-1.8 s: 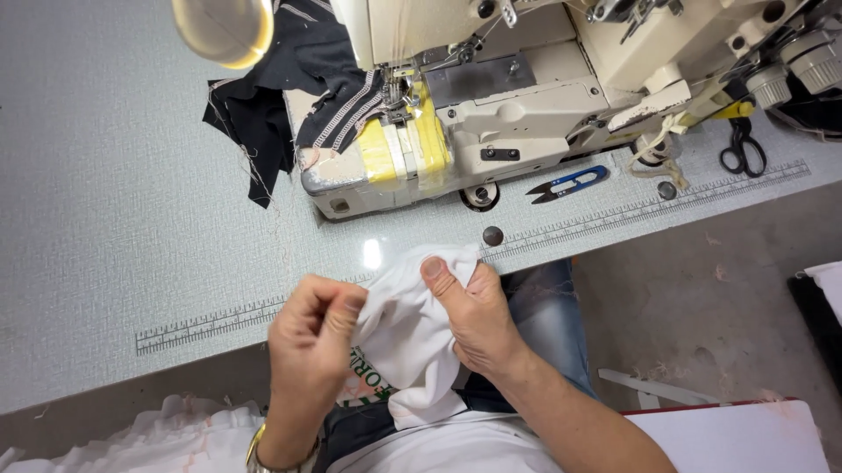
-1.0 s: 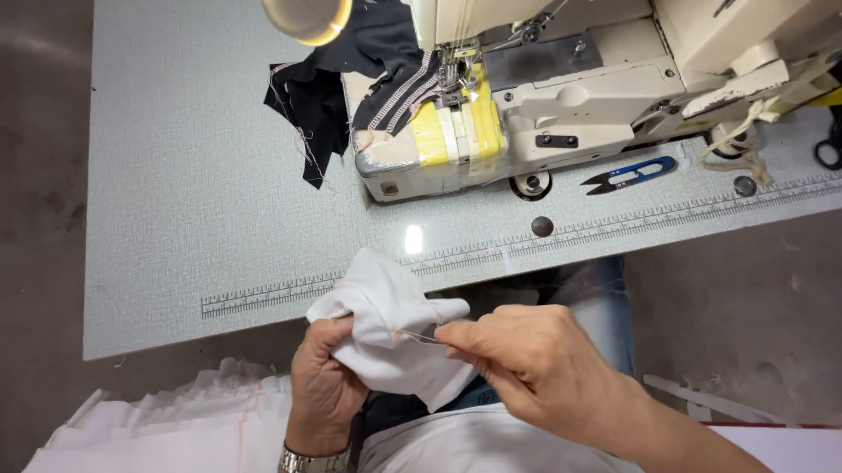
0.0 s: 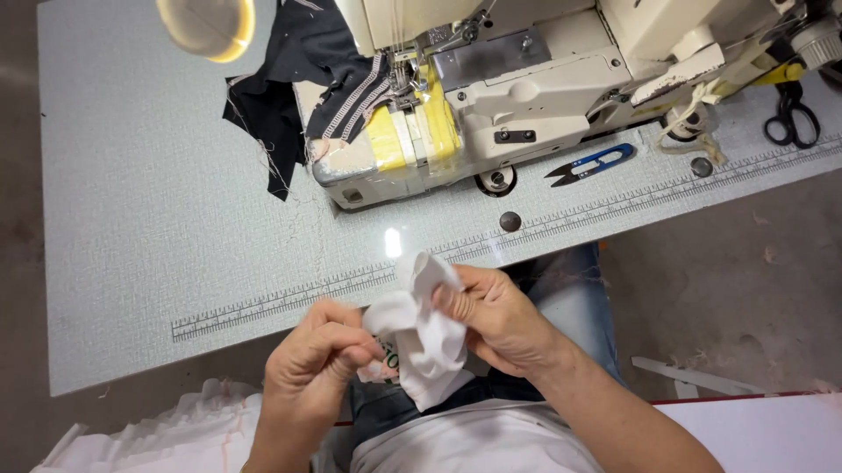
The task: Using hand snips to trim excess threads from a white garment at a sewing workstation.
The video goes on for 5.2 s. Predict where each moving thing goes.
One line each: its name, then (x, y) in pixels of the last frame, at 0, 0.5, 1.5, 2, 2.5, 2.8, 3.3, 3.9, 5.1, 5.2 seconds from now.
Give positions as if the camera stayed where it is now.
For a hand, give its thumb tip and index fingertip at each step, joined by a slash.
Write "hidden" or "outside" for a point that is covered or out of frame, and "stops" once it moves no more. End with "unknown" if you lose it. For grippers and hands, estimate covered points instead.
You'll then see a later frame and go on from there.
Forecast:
white garment with green print: (418, 331) (426, 339) (361, 314) (405, 293) (425, 293) (421, 297) (417, 297) (417, 296) (354, 321) (345, 322)
left hand: (366, 351)/(380, 354) (387, 322)/(396, 334) (329, 292)/(347, 284) (378, 242)/(387, 229) (400, 266)/(402, 253) (350, 254)/(359, 268) (357, 261)/(363, 268) (387, 281)/(395, 279) (302, 270)/(309, 252) (282, 274)/(292, 257)
right hand: (439, 297)/(423, 303) (442, 320)/(434, 311) (397, 269)/(392, 272) (430, 262)/(411, 235) (425, 253)/(419, 247) (430, 251)/(424, 246) (432, 256)/(424, 249) (432, 253)/(424, 254) (480, 317)/(466, 308) (537, 309)/(522, 294)

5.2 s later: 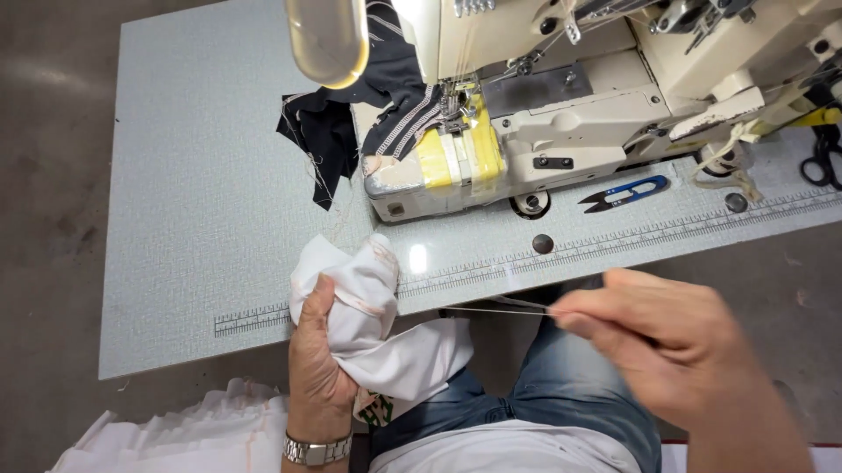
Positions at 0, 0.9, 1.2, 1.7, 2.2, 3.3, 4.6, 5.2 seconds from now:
white garment with green print: (376, 328) (378, 323) (379, 321) (404, 310) (394, 291) (391, 298) (387, 301) (393, 317)
blue thread snips: (625, 193) (625, 193) (622, 194) (584, 262) (477, 300) (509, 309) (483, 297) (570, 245)
left hand: (324, 278)/(331, 263) (333, 280)/(329, 255) (335, 273)/(322, 248) (379, 266)/(372, 248) (402, 277)/(386, 257) (395, 285)/(372, 262) (391, 296)/(367, 271) (379, 299)/(359, 281)
right hand: (570, 325)/(556, 310) (485, 302)/(467, 291) (628, 224)/(615, 190) (584, 290)/(561, 246) (451, 302)/(440, 278) (466, 316)/(463, 286) (444, 314)/(426, 289) (530, 266)/(521, 255)

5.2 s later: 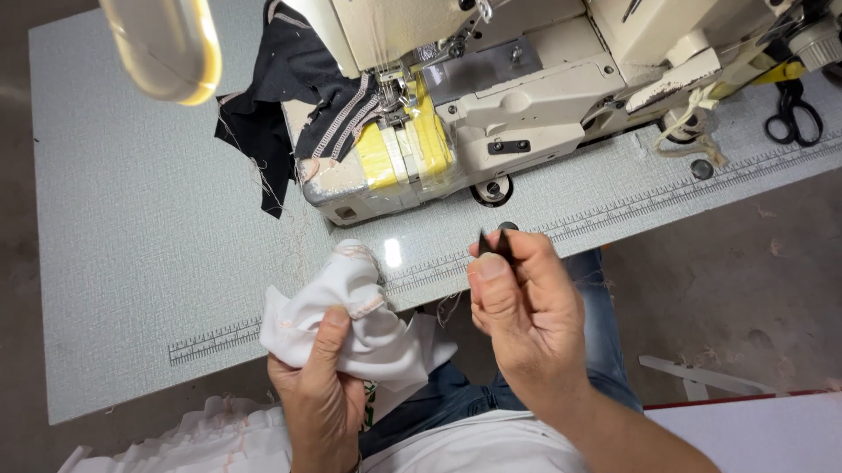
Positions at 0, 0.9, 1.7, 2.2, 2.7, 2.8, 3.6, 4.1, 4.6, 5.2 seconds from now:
white garment with green print: (355, 328) (343, 330) (402, 292) (471, 305) (564, 322) (489, 307) (419, 329) (419, 323) (429, 318) (435, 313)
blue thread snips: (503, 263) (620, 183) (623, 208) stops
left hand: (337, 312)/(317, 294) (293, 296)/(284, 266) (375, 307)/(386, 284) (586, 325)/(630, 184) (637, 309)/(620, 306) (509, 259)/(502, 258) (388, 294)/(381, 275) (410, 289)/(408, 299) (333, 258)/(337, 269) (424, 308)/(430, 317)
right hand: (484, 269)/(475, 257) (606, 193)/(591, 174) (431, 396)/(427, 291) unknown

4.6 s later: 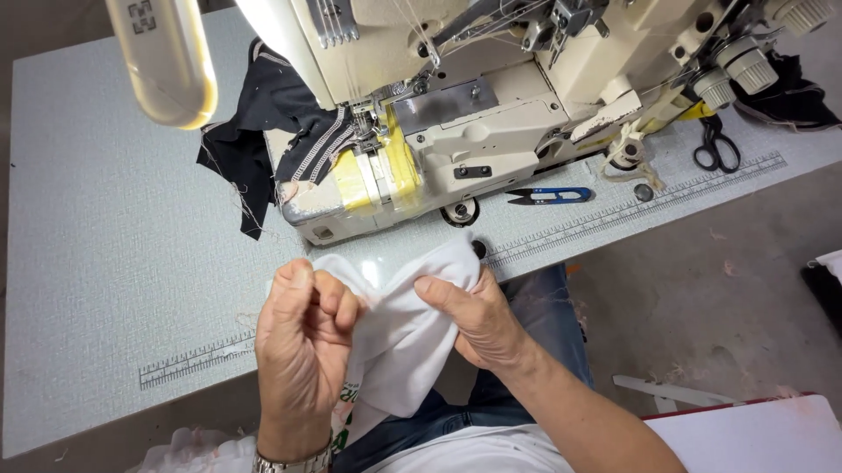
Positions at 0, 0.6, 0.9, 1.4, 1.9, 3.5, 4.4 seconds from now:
white garment with green print: (395, 328) (401, 325) (395, 331) (407, 320) (347, 339) (388, 342) (394, 330)
left hand: (304, 273)/(308, 282) (391, 320)/(397, 329) (353, 317)/(365, 328) (315, 360)/(343, 347) (420, 396)/(365, 310) (351, 440)/(369, 388) (371, 358)/(354, 340)
right hand: (421, 286)/(416, 272) (424, 259)/(427, 272) (421, 275)/(415, 284) (475, 291)/(462, 276) (329, 397)/(362, 378) (348, 396)/(350, 378) (378, 339)/(367, 316)

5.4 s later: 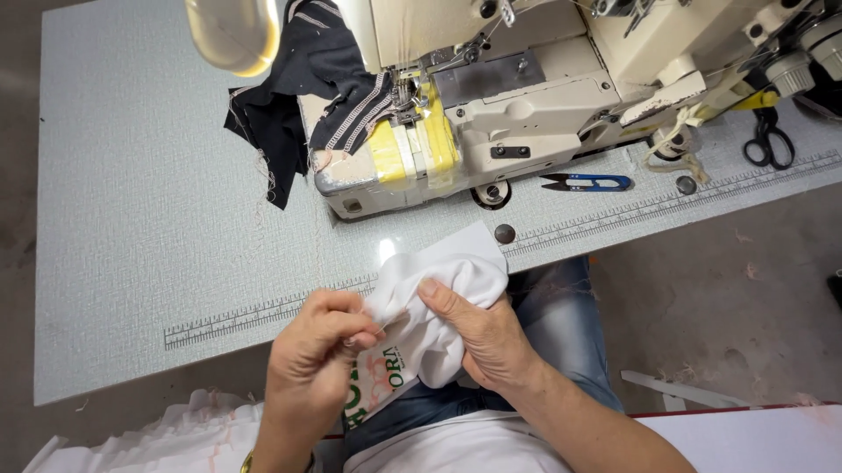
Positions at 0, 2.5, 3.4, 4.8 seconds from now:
white garment with green print: (424, 315) (364, 305) (401, 327) (430, 306)
left hand: (361, 334)/(379, 342) (390, 348)/(395, 270) (378, 351)/(358, 299) (420, 364)/(386, 299)
right hand: (422, 286)/(415, 281) (399, 294)/(372, 283) (431, 282)/(404, 284) (441, 280)/(438, 271)

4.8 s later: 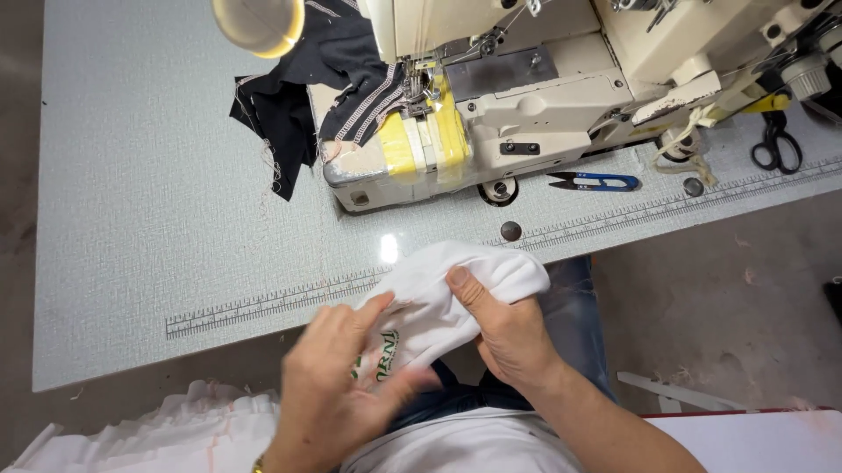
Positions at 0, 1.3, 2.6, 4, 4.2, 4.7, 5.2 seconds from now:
white garment with green print: (434, 305) (312, 342) (446, 319) (381, 326) (365, 352) (354, 335) (420, 326)
left hand: (423, 363)/(391, 297) (278, 333)/(292, 302) (385, 349)/(388, 330) (337, 324)/(362, 309) (307, 354)/(368, 328) (303, 334)/(334, 296) (378, 392)/(368, 347)
right hand: (446, 279)/(443, 270) (626, 372)/(594, 317) (431, 314)/(419, 298) (488, 353)/(480, 306) (564, 360)/(552, 357) (705, 342)/(656, 340) (430, 329)/(419, 318)

